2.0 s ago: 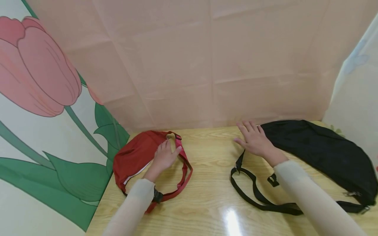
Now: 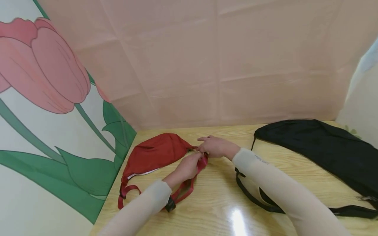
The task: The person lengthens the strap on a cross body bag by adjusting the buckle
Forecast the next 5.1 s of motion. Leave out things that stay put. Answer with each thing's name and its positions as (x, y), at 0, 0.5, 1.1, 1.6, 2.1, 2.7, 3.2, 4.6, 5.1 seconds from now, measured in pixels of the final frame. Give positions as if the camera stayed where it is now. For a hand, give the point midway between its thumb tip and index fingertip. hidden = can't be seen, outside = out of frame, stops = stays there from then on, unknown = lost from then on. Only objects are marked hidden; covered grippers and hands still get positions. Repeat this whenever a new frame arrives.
red crossbody bag: (158, 153) (175, 149) (180, 146) (179, 146) (181, 149) stops
left hand: (208, 162) (200, 166) (199, 157) (204, 159) (208, 164) (209, 169) (212, 169) (210, 172) (211, 172)
right hand: (210, 155) (220, 159) (217, 158) (215, 159) (218, 164) (216, 167) stops

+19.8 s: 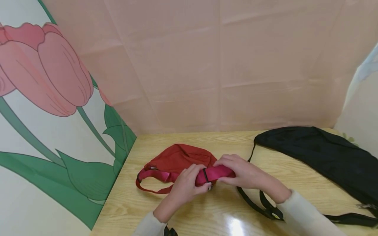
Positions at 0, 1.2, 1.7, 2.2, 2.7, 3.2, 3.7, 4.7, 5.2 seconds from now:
red crossbody bag: (181, 158) (181, 158) (181, 158) (181, 159) (181, 160) (181, 160) (182, 158) (190, 149) (191, 147)
left hand: (215, 176) (216, 177) (213, 179) (212, 183) (212, 187) (210, 189) (202, 185) (190, 177) (189, 172)
right hand: (223, 176) (221, 177) (219, 176) (215, 162) (209, 160) (207, 167) (211, 166) (215, 154) (217, 152)

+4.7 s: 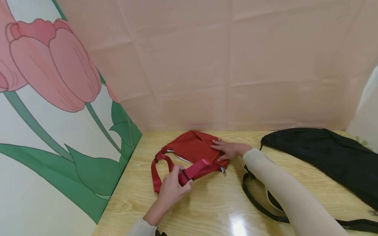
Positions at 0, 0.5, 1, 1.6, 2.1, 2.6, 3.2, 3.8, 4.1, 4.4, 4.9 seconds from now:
left hand: (195, 176) (194, 171) (194, 169) (193, 170) (195, 169) (197, 167) stops
right hand: (221, 154) (222, 151) (219, 161) (218, 168) (220, 167) (223, 163) (225, 162) (227, 162) (228, 162) (229, 162) (231, 161)

